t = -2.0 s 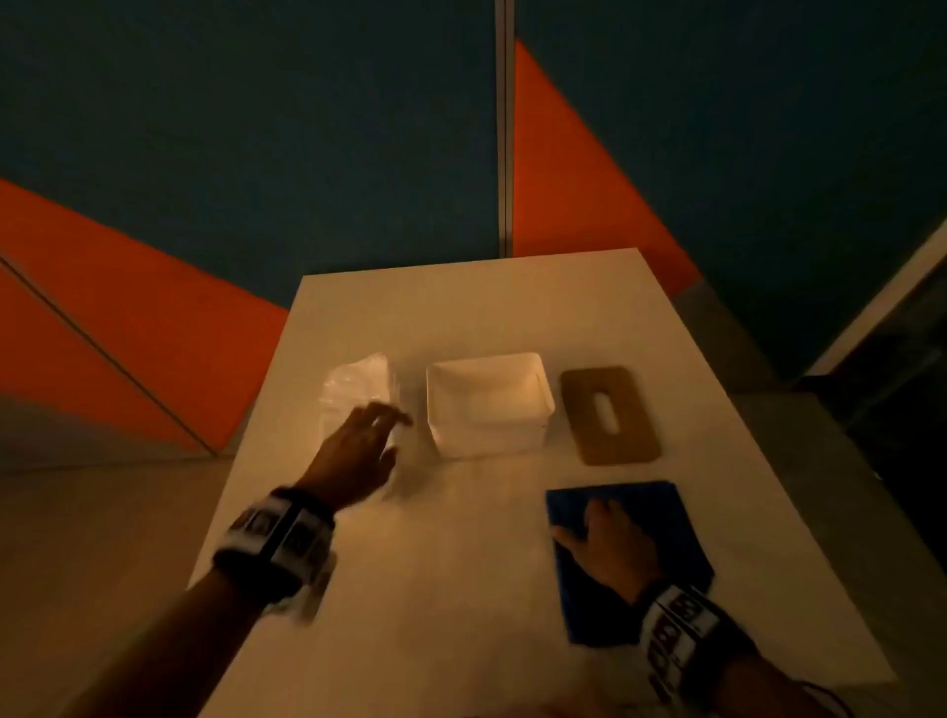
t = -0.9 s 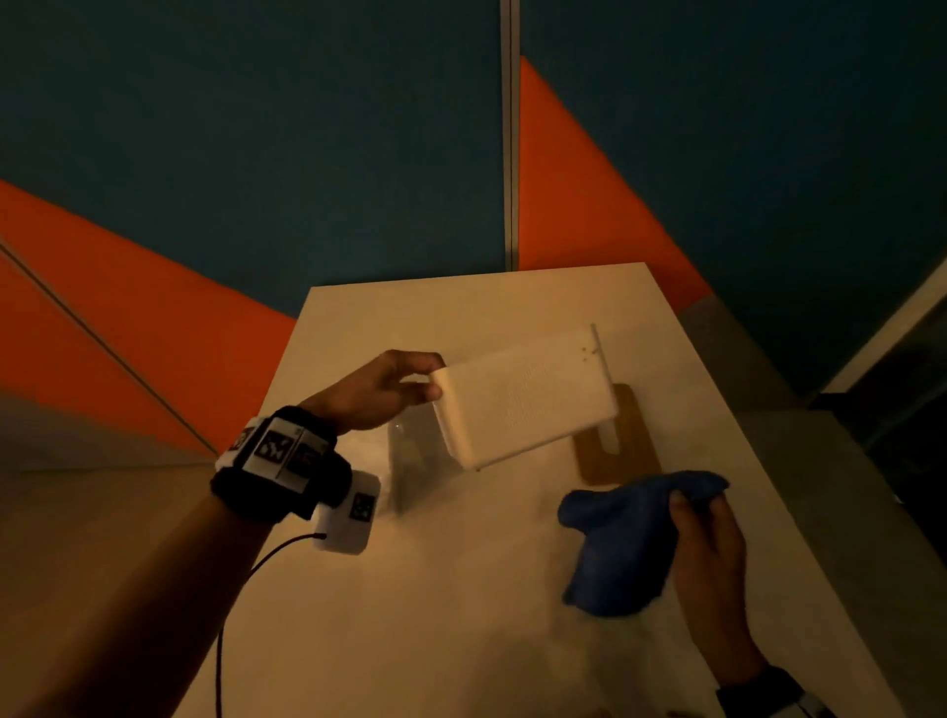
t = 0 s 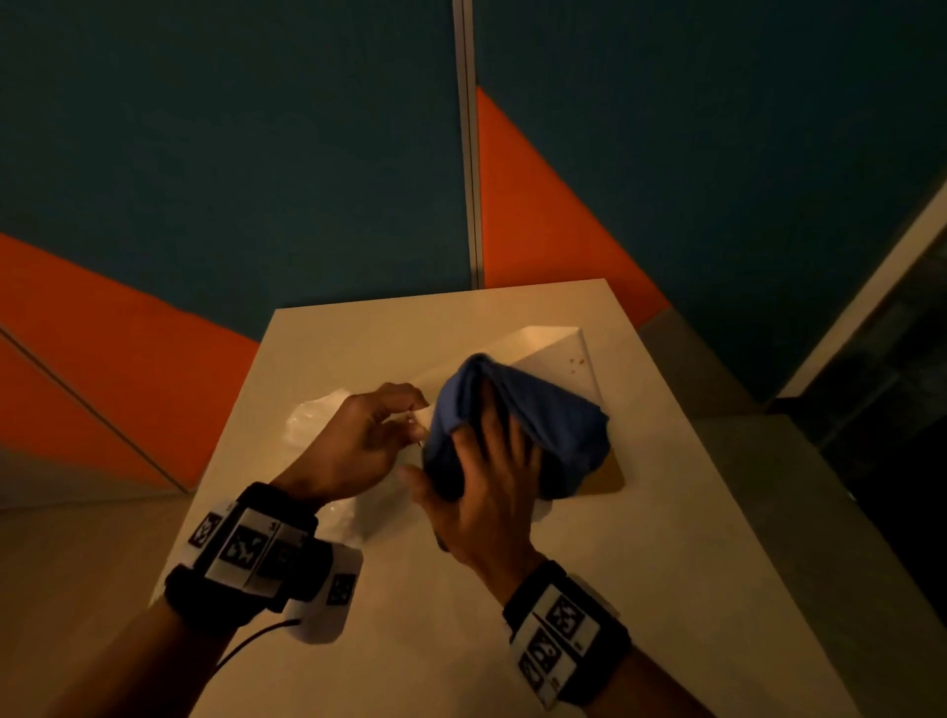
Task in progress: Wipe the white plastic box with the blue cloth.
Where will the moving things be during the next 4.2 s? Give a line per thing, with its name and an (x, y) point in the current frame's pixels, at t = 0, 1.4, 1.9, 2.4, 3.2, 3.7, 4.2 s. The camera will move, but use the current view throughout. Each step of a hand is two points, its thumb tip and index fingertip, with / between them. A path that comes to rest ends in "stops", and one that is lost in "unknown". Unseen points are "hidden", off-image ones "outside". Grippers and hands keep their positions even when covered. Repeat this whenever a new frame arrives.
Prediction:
white plastic box: (525, 378) (487, 403) (473, 418) (467, 417) (476, 380) (469, 360) (459, 380)
blue cloth: (515, 426) (530, 439) (533, 421) (545, 479) (548, 404) (541, 383) (568, 445)
left hand: (418, 422)/(431, 428) (485, 477)/(438, 393) (483, 494)/(440, 376) (452, 469)/(424, 365) (459, 464)/(407, 360) (465, 444)/(409, 322) (410, 441)/(372, 296)
right hand: (413, 449)/(448, 391) (527, 423)/(552, 379) (509, 410)/(523, 346) (555, 368)/(537, 373) (552, 339)/(601, 315) (480, 360)/(509, 306) (555, 291)/(533, 309)

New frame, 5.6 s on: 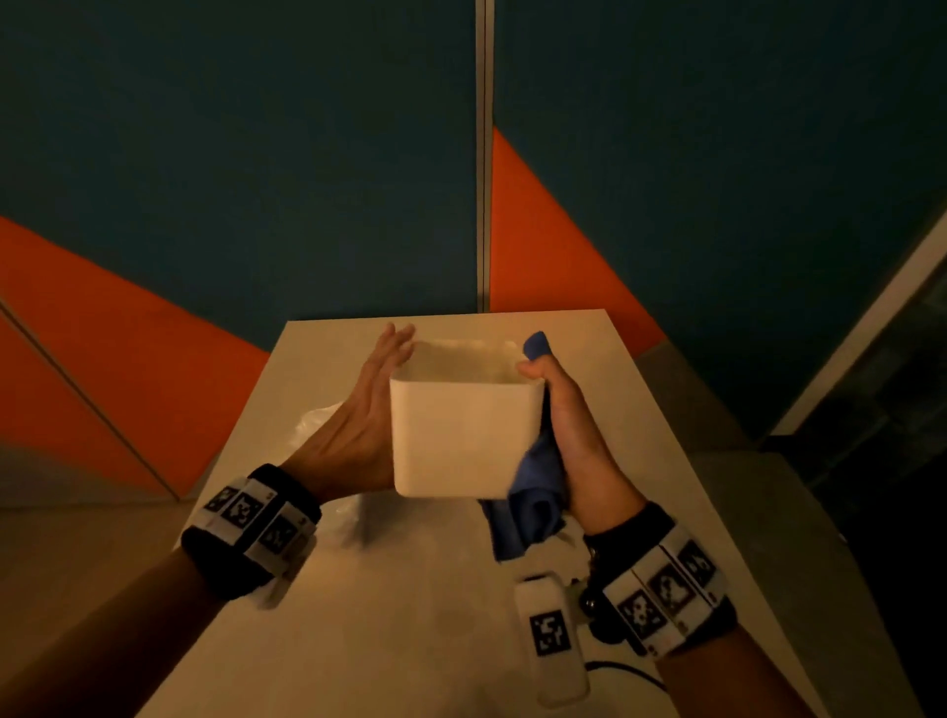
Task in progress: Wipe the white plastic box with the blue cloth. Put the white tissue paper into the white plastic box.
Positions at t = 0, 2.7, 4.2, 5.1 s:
white plastic box: (466, 420) (449, 457) (447, 464) (447, 464)
blue cloth: (533, 481) (537, 610) (513, 575) (513, 575)
clear plastic wrapper: (323, 466) (323, 466) (261, 439) (251, 468)
left hand: (456, 472)/(412, 331) (386, 445)/(387, 449) (262, 461)/(270, 472) (226, 506)/(210, 489)
right hand: (512, 360)/(502, 366) (503, 590)/(509, 571) (314, 407)/(293, 388) (285, 421)/(291, 414)

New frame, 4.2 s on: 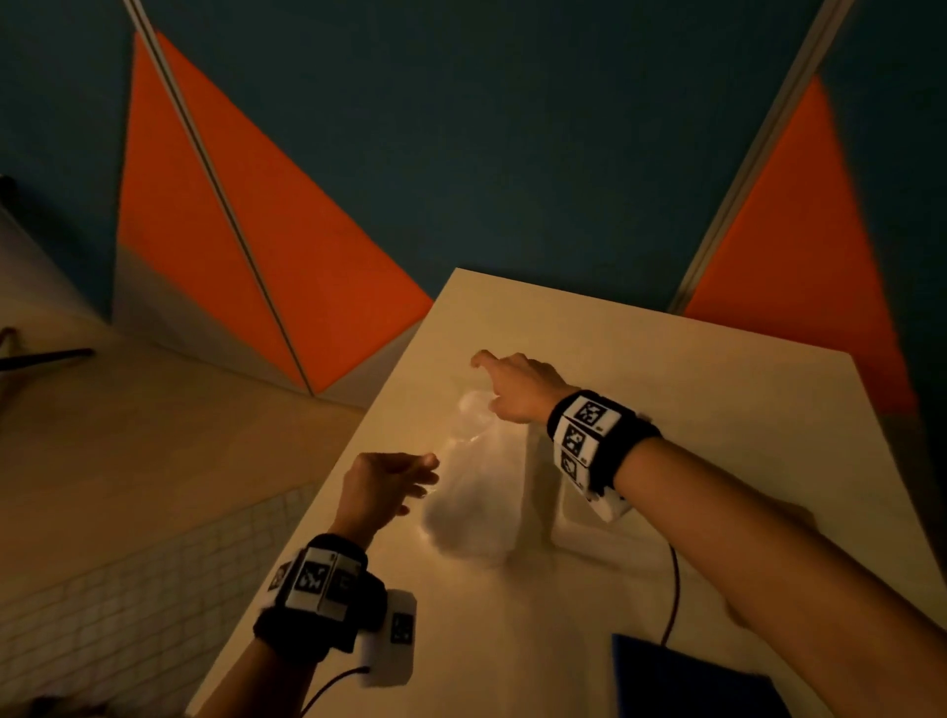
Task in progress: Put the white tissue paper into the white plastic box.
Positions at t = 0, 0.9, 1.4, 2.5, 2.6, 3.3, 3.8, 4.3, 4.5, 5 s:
clear plastic wrapper: (471, 466) (415, 446) stops
white tissue paper bunch: hidden (476, 482) (480, 488) (485, 436) (485, 435) (646, 494) (641, 505) (639, 494) (639, 499) (639, 535)
left hand: (435, 452)/(438, 463) (381, 472)/(370, 448) (475, 478)/(445, 460) (469, 477)/(427, 439) (462, 481)/(421, 436) (588, 477)/(600, 449) (588, 492)/(596, 472) (587, 488)/(585, 465) (586, 496)/(584, 471) (596, 538)/(590, 500)
right hand: (496, 401)/(475, 368) (453, 397)/(457, 387) (473, 445)/(436, 439) (529, 428)/(526, 384) (529, 426)/(528, 377) (699, 486)/(714, 447) (686, 503)/(688, 465) (676, 529)/(672, 501) (686, 538)/(686, 520) (683, 581)/(675, 545)

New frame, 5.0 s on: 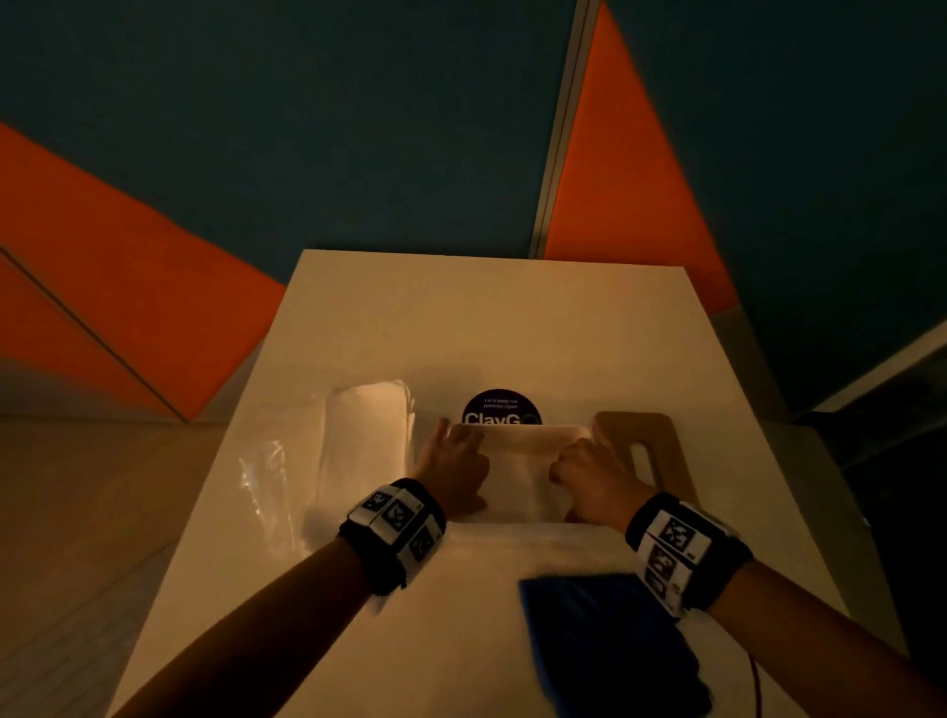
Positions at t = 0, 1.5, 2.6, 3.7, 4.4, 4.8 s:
white tissue paper bunch: (518, 486) (473, 507) (473, 507) hidden hidden hidden
white tissue paper bunch: hidden (303, 487) (289, 496) (537, 478) (548, 490) (537, 495)
left hand: (484, 498)/(475, 462) (347, 496)/(306, 476) (320, 535)/(234, 495) (490, 468)/(481, 420) (490, 455)/(484, 430) (467, 497)/(465, 466)
right hand: (567, 513)/(558, 481) (337, 447)/(314, 445) (402, 467)/(388, 426) (591, 444)/(591, 408) (588, 460)/(591, 446) (570, 465)/(559, 426)

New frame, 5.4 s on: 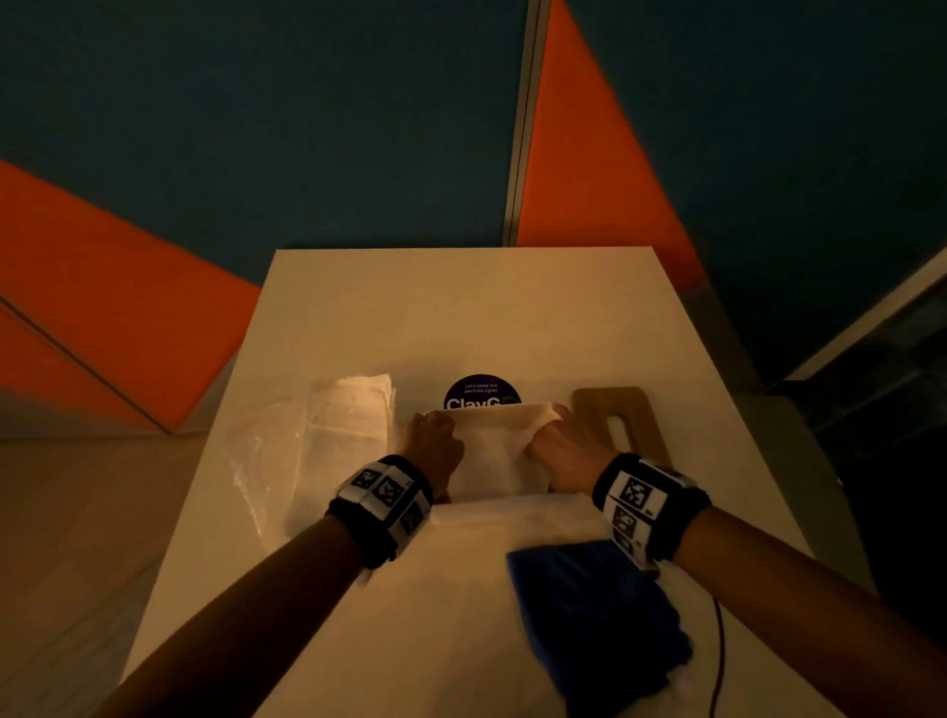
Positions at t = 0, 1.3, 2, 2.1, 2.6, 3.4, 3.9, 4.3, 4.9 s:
white tissue paper bunch: (497, 462) hidden (413, 468) (413, 468) (413, 468) hidden hidden hidden hidden
white tissue paper bunch: hidden (348, 476) (352, 446) (348, 440) (326, 488) (302, 464) (471, 429) (500, 449) (499, 454)
left hand: (451, 485)/(448, 449) (341, 491)/(300, 473) (329, 483)/(313, 471) (318, 478)/(312, 468) (256, 499)/(256, 504) (281, 516)/(195, 480) (391, 447)/(398, 401) (446, 475)/(453, 445) (446, 485)/(432, 437)
right hand: (546, 470)/(535, 455) (314, 446)/(304, 447) (366, 392)/(355, 392) (366, 385)/(355, 381) (345, 428)/(367, 391) (372, 454)/(340, 385) (512, 394)/(519, 366) (539, 430)/(535, 414) (562, 486)/(549, 430)

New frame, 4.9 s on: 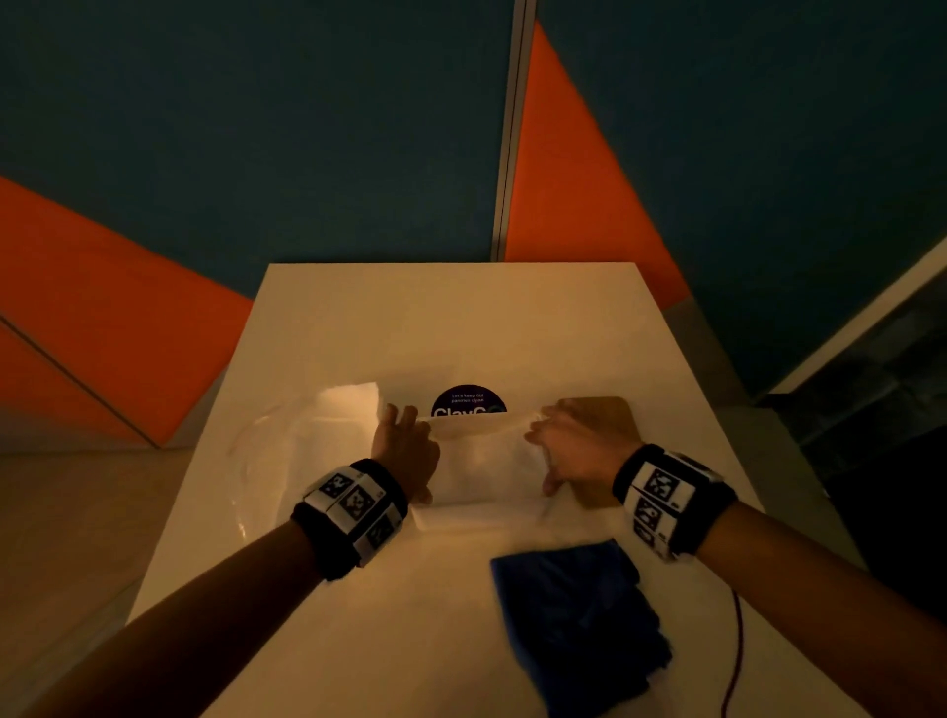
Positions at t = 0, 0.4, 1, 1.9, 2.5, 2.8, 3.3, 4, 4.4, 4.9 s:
white tissue paper bunch: (484, 462) (482, 467) (452, 476) (452, 476) (452, 476) (452, 476) (452, 476) (452, 476) (452, 476) hidden
white tissue paper bunch: hidden hidden hidden (334, 492) (337, 488) (333, 481) (307, 466) (287, 455) (292, 416) (494, 455)
left hand: (430, 492)/(417, 445) (431, 486)/(425, 453) (308, 497)/(288, 491) (311, 505)/(283, 496) (310, 491)/(294, 481) (305, 491)/(293, 491) (295, 505)/(220, 472) (266, 487)/(232, 471) (243, 434)/(212, 411) (427, 470)/(440, 431)
right hand: (543, 492)/(532, 438) (540, 467)/(535, 451) (386, 435)/(373, 432) (303, 466)/(282, 470) (307, 464)/(281, 459) (314, 440)/(299, 442) (362, 431)/(341, 404) (343, 407)/(322, 383) (360, 367)/(367, 365) (541, 435)/(542, 426)

